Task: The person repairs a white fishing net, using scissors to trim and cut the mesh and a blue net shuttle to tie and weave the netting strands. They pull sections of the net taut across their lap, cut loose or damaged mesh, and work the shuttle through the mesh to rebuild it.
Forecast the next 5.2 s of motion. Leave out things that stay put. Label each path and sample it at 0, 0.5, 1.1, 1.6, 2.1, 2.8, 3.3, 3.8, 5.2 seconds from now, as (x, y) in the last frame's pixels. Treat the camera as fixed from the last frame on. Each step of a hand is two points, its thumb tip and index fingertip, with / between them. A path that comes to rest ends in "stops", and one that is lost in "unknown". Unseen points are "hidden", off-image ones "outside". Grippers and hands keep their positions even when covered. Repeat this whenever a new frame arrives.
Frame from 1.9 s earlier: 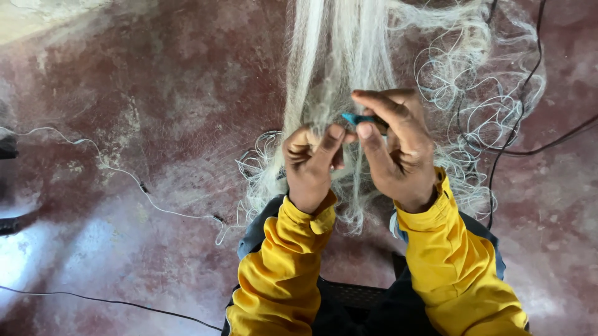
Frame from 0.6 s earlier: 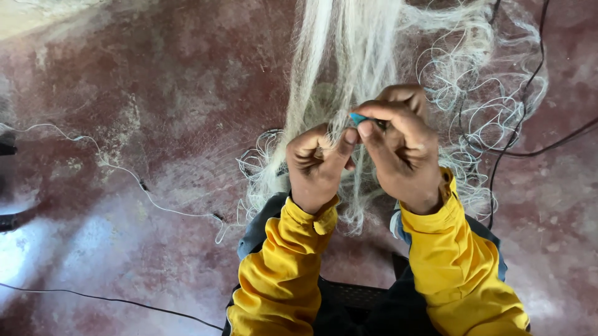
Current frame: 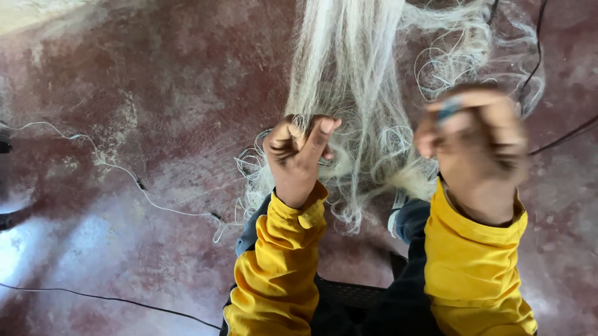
blue net shuttle: (448, 111) (416, 136) (394, 194) (362, 205) (383, 188) (489, 167) (484, 150) (466, 150) (406, 142)
white fishing net: (346, 75) (347, 77) (348, 77) (339, 79) (339, 78) (351, 79) (356, 75) (358, 77) (331, 75)
left hand: (327, 124)/(302, 151) (329, 133)/(299, 148) (308, 124)/(305, 134) (311, 125)/(277, 141) (294, 117)/(279, 136) (306, 130)/(309, 128) (286, 134)/(294, 133) (272, 134)/(283, 136) (309, 125)/(299, 129)
right hand: (442, 120)/(438, 110) (387, 150)/(383, 140) (365, 205)/(356, 201) (323, 214)/(310, 207) (347, 192)/(329, 180) (444, 195)/(435, 147) (440, 144)/(445, 131) (422, 144)/(417, 134) (442, 141)/(429, 136)

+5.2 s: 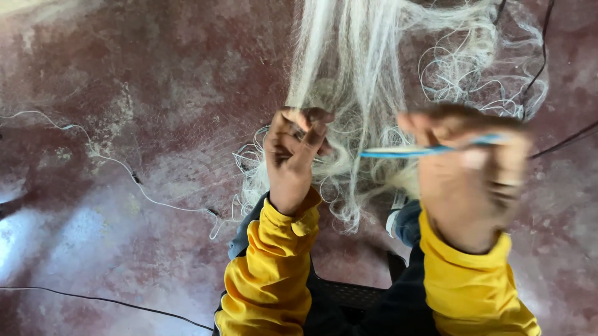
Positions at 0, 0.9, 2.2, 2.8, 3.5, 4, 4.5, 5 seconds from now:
blue net shuttle: (430, 150) hidden (367, 151) (513, 221) (560, 300) (572, 309) (517, 311) (449, 313)
white fishing net: (346, 75) (356, 72) (364, 71) (364, 72) (363, 74) stops
left hand: (320, 126)/(310, 130) (330, 127)/(324, 143) (348, 138)/(336, 150) (342, 130)/(322, 139) (335, 125)/(317, 136) (338, 129)/(317, 136) (328, 121)/(310, 132) (338, 128)/(317, 138)
right hand: (470, 151)/(455, 145) (382, 162)/(367, 151) (370, 156)/(355, 137) (526, 255)/(524, 242) (557, 291)/(563, 307) (530, 246)/(555, 300) (565, 279)/(529, 291) outside/(406, 326)

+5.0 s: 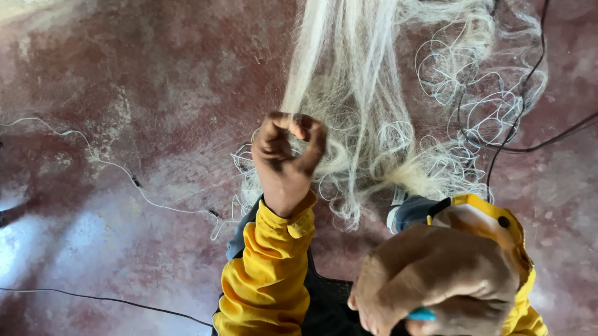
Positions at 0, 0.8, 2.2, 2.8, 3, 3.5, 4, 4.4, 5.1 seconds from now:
blue net shuttle: (421, 315) (350, 139) (381, 180) (372, 237) (371, 220) (363, 149) (340, 153) (367, 197) (367, 141)
white fishing net: (346, 75) (338, 77) (336, 81) (333, 81) (331, 82) (331, 84) (331, 84) (329, 84) (337, 84)
left hand: (324, 127)/(303, 139) (298, 129)/(307, 147) (310, 123)/(306, 126) (324, 136)/(299, 144) (314, 146)/(298, 139) (319, 171)/(306, 145) (293, 152)/(313, 147) (308, 144)/(318, 137) (327, 136)/(315, 136)
right hand: outside/(383, 329) (349, 140)/(352, 130) (365, 187)/(358, 184) (340, 238)/(326, 232) (345, 235)/(328, 214) (352, 154)/(349, 142) (338, 157)/(338, 142) (357, 191)/(359, 178) (352, 142)/(352, 127)

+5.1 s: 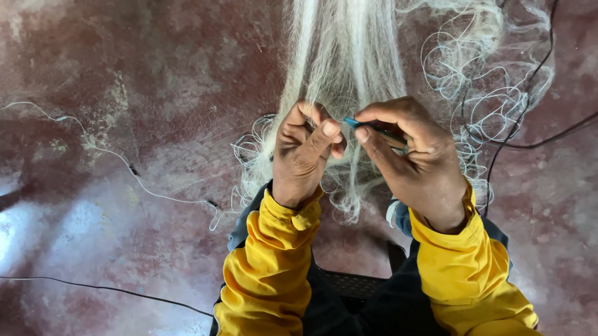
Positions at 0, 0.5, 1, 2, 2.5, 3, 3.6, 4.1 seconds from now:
blue net shuttle: (376, 132) (359, 137) (355, 133) (392, 153) (442, 132) (422, 122) (333, 131) (311, 143)
white fishing net: (346, 71) (346, 70) (341, 72) (349, 70) (346, 70) (343, 70) (347, 69) (328, 115)
left hand: (333, 126)/(321, 125) (333, 125)/(326, 125) (341, 126)/(335, 126) (341, 127)/(331, 119) (344, 128)/(329, 130) (338, 131)/(326, 117) (326, 126)/(329, 124) (295, 119)/(302, 121)
right hand: (360, 132)/(360, 117) (365, 136)/(364, 120) (342, 138)/(349, 123) (362, 163)/(358, 159) (416, 143)/(407, 139) (411, 139)/(383, 123) (343, 157)/(355, 119) (460, 292)/(454, 242)

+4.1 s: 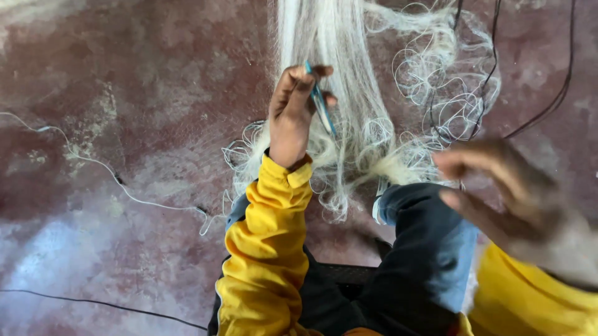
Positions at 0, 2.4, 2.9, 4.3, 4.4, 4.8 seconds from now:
blue net shuttle: (320, 101) (334, 121) (324, 109) (350, 94) (351, 95) (355, 98)
white fishing net: (335, 75) (307, 82) (299, 72) (336, 61) (338, 60) (342, 61)
red-handled scissors: hidden (472, 329) (406, 155) (372, 110) (373, 110) (376, 107)
left hand: (308, 79)/(313, 82) (322, 100)/(328, 101) (314, 85)/(323, 89) (349, 84)/(348, 85) (351, 84)/(350, 85) (355, 88)/(353, 89)
right hand: (450, 200)/(441, 160) outside/(466, 334) (400, 176)/(411, 149) (369, 117)/(373, 102) (370, 118)/(373, 101) (372, 115)/(375, 94)

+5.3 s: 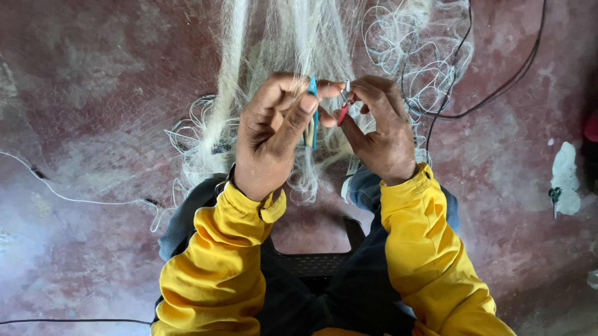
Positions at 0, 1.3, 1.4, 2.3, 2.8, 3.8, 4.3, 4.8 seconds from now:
blue net shuttle: (312, 115) (316, 118) (317, 118) (316, 118) (315, 118) (322, 120) (339, 126) (339, 122)
red-handled scissors: (345, 106) (348, 103) (348, 104) (349, 104) (350, 104) (349, 106) (360, 102) (361, 99)
left hand: (310, 102)/(308, 98) (316, 107)/(323, 99) (316, 107)/(323, 99) (316, 107)/(325, 99) (314, 107)/(315, 104) (321, 115)/(323, 105) (340, 124)/(338, 115) (341, 123)/(337, 110)
right hand: (345, 108)/(348, 88) (336, 116)/(343, 90) (339, 116)/(341, 90) (336, 114)/(339, 94) (348, 110)/(345, 93) (349, 106)/(350, 86) (356, 100)/(364, 82) (361, 97)/(362, 80)

